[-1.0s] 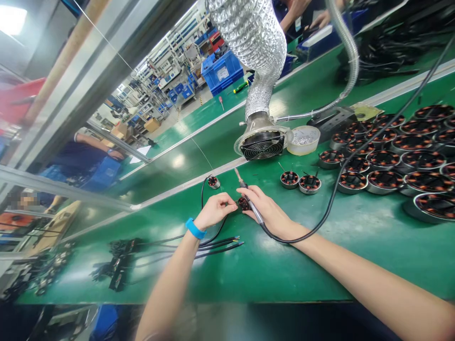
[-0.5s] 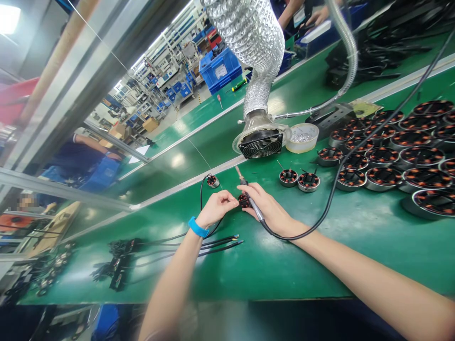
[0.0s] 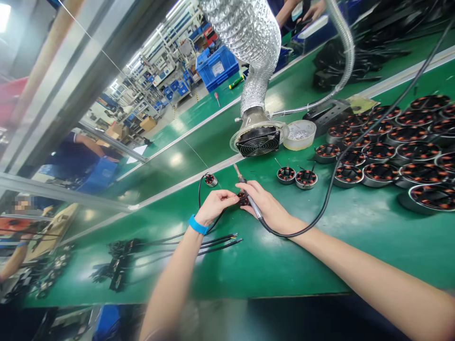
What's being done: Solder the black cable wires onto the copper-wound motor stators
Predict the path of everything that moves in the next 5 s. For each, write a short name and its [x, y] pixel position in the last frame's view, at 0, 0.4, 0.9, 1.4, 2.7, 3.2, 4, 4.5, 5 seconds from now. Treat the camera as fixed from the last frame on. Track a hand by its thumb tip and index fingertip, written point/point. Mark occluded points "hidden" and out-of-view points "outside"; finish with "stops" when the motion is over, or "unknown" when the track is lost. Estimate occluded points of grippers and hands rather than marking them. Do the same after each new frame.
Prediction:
black power cable: [207, 233] [205, 236] [205, 229] [209, 225] [205, 225] [203, 229] [177, 236] stops
thin solder wire: [196, 153] [199, 151] [199, 152] [201, 151] [199, 152] [200, 153] [205, 150] [204, 149] [201, 150]

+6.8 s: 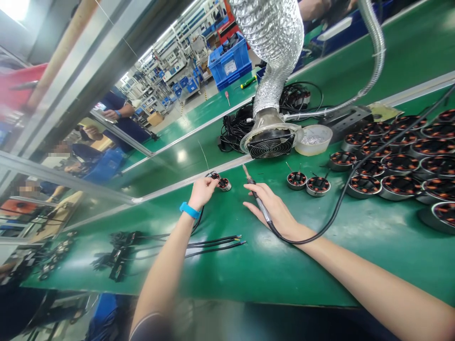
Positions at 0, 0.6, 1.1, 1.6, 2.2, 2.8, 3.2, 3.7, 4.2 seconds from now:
soldering iron: [260, 204] [267, 202] [302, 210] [310, 207] [315, 202] [310, 202] [304, 206] [293, 200] [261, 216]
copper-wound motor stator: [297, 180] [297, 180] [297, 180] [295, 180] [296, 180] [295, 180] [291, 184] [285, 188] [249, 204]
black power cable: [195, 227] [183, 232] [203, 228] [200, 229] [194, 236] stops
black power cable: [198, 242] [198, 242] [198, 242] [198, 242] [198, 242] [198, 242] [187, 244] [173, 247] [179, 247]
left hand: [220, 180]/[219, 189] [219, 179]/[218, 180] [212, 178]/[211, 179] [211, 179]/[212, 181] [219, 186]/[216, 177] [212, 189]/[207, 180] [228, 241]/[229, 242] [221, 231]/[222, 232] [236, 219]/[231, 225]
right hand: [248, 202]/[244, 187] [255, 196]/[250, 183] [284, 198]/[278, 183] [297, 199]/[290, 181] [303, 196]/[297, 177] [302, 196]/[292, 178] [296, 199]/[284, 182] [282, 198]/[273, 175] [251, 213]/[241, 198]

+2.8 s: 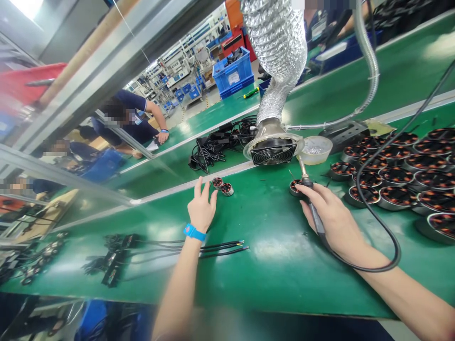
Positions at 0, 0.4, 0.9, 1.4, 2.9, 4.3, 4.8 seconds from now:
soldering iron: [313, 209] [307, 212] [297, 207] [265, 221] [291, 214] [336, 203] [335, 203]
copper-wound motor stator: [297, 188] [293, 191] [285, 196] [251, 210] [258, 208] stops
black power cable: [203, 247] [187, 248] [162, 255] [176, 251] hidden hidden hidden
thin solder wire: [204, 159] [204, 159] [204, 159] [204, 159] hidden [241, 145] [240, 143]
left hand: [216, 193]/[210, 184] [230, 246]/[231, 247] [224, 236]/[224, 237] [239, 223]/[234, 229] [251, 189]/[251, 192] [278, 194]/[275, 195] [277, 194]/[275, 195]
right hand: [305, 203]/[295, 185] [299, 206]/[288, 189] [286, 204]/[278, 181] [255, 218]/[245, 202] [274, 206]/[282, 190] [310, 191]/[329, 176] [309, 191]/[328, 176]

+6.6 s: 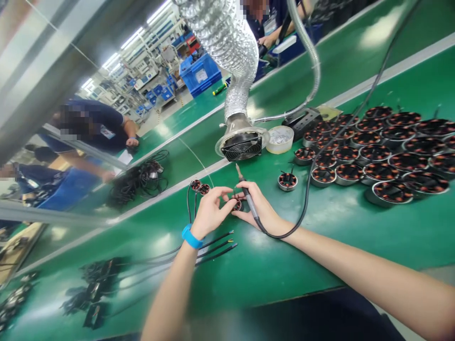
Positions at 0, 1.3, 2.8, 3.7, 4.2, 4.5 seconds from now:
soldering iron: [250, 201] [253, 203] [252, 205] [243, 207] [242, 213] [243, 214]
copper-wound motor stator: [237, 205] [236, 205] [236, 206] [228, 209] [225, 208] [224, 208]
thin solder wire: [196, 156] [192, 165] [186, 163] [182, 163] [179, 165] [176, 166]
left hand: [233, 199]/[233, 197] [237, 193]/[236, 195] [228, 197]/[229, 199] [217, 212]/[219, 211] [219, 214]/[221, 216] [216, 214]/[219, 217]
right hand: [234, 212]/[237, 188] [236, 212]/[240, 188] [234, 213]/[239, 190] [227, 218]/[228, 194] [222, 210]/[224, 197] [218, 210]/[227, 197]

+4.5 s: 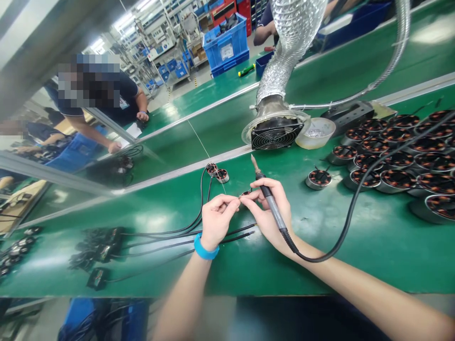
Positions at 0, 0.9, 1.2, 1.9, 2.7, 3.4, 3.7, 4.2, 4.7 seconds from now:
soldering iron: [272, 205] [262, 210] [264, 210] [264, 208] [305, 206] [304, 207] [311, 205] [272, 197] [261, 200]
thin solder wire: [201, 142] [199, 146] [198, 145] [193, 147] stops
left hand: [240, 201]/[240, 204] [249, 214]/[244, 218] [247, 214]/[242, 219] [243, 208]/[241, 212] [237, 206]/[239, 207] [236, 205]/[238, 207] [236, 204]/[238, 207] [237, 203]/[238, 207] [240, 199]/[236, 204]
right hand: [243, 197]/[255, 184] [242, 207]/[242, 199] [244, 206]/[244, 196] [246, 204]/[243, 194] [271, 198]/[264, 202] [269, 200]/[262, 206] [274, 197]/[266, 202] [258, 195]/[254, 178] [250, 205]/[246, 181]

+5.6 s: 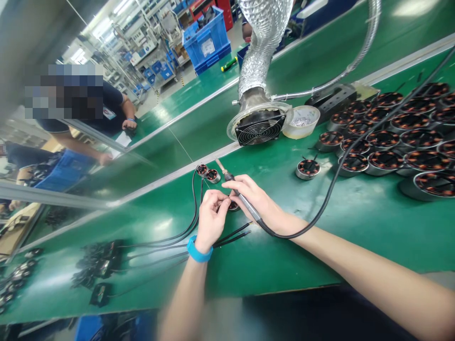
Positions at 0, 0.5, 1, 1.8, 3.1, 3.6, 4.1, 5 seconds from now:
soldering iron: [246, 201] [249, 203] [292, 197] [294, 194] [246, 205] [249, 205] [265, 200] [287, 203]
thin solder wire: [181, 146] [186, 143] [185, 144] [185, 146] [185, 146] [196, 140] [188, 143] [188, 144]
right hand: [236, 198]/[222, 186] [239, 197]/[226, 186] [261, 189]/[256, 198] [261, 189]/[254, 197] [236, 201]/[220, 190] [238, 199]/[223, 190] [244, 188]/[236, 182] [257, 195]/[251, 205]

